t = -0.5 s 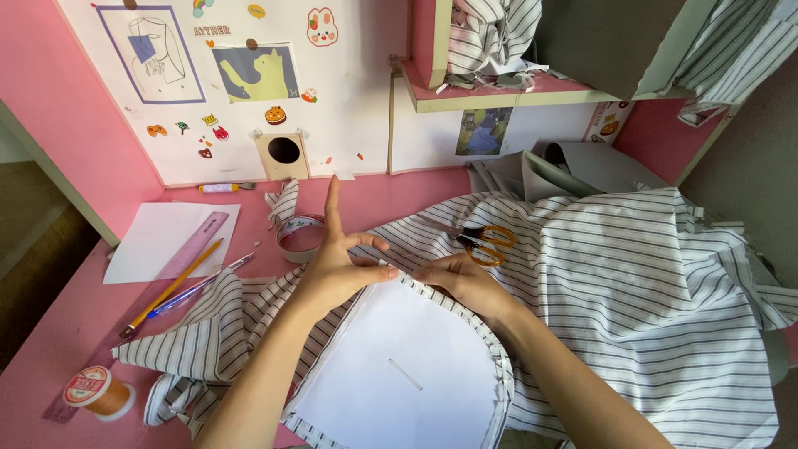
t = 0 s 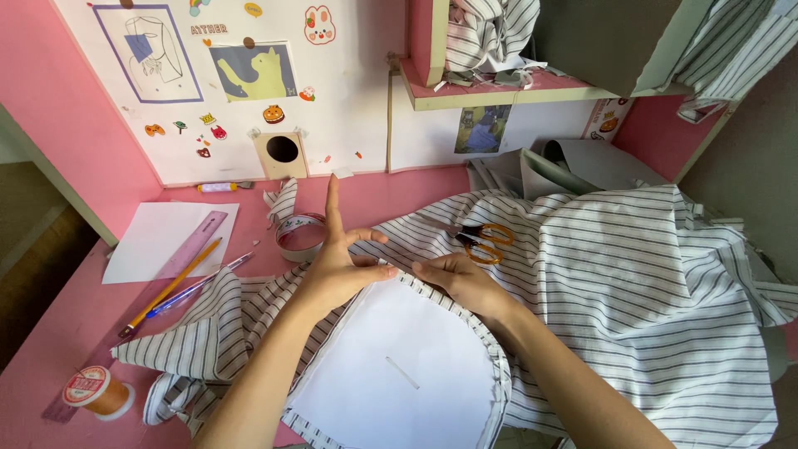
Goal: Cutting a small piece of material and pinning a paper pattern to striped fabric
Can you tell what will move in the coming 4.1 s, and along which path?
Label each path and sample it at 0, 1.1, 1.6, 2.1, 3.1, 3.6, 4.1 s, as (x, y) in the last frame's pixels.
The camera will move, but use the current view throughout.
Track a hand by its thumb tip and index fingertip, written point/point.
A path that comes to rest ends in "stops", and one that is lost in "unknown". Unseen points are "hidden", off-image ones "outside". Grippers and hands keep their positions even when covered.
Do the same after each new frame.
orange-handled scissors: (478, 241) (467, 238) (451, 221) (431, 240) (439, 240) (464, 223) (459, 226)
small white tape strip: (343, 175) hidden (362, 229) (384, 250) (422, 243) (434, 217) (416, 222)
left hand: (391, 277)/(328, 185) (373, 250)/(348, 175) (353, 223)/(347, 210) (377, 242)/(357, 196) (406, 262)/(397, 230) (429, 307)/(431, 299) (435, 301)/(437, 302)
right hand: (413, 272)/(405, 291) (475, 252)/(470, 233) (450, 248)/(457, 216) (421, 262)/(425, 228) (426, 256)/(434, 230) (462, 220)/(448, 220) (473, 221)/(440, 215)

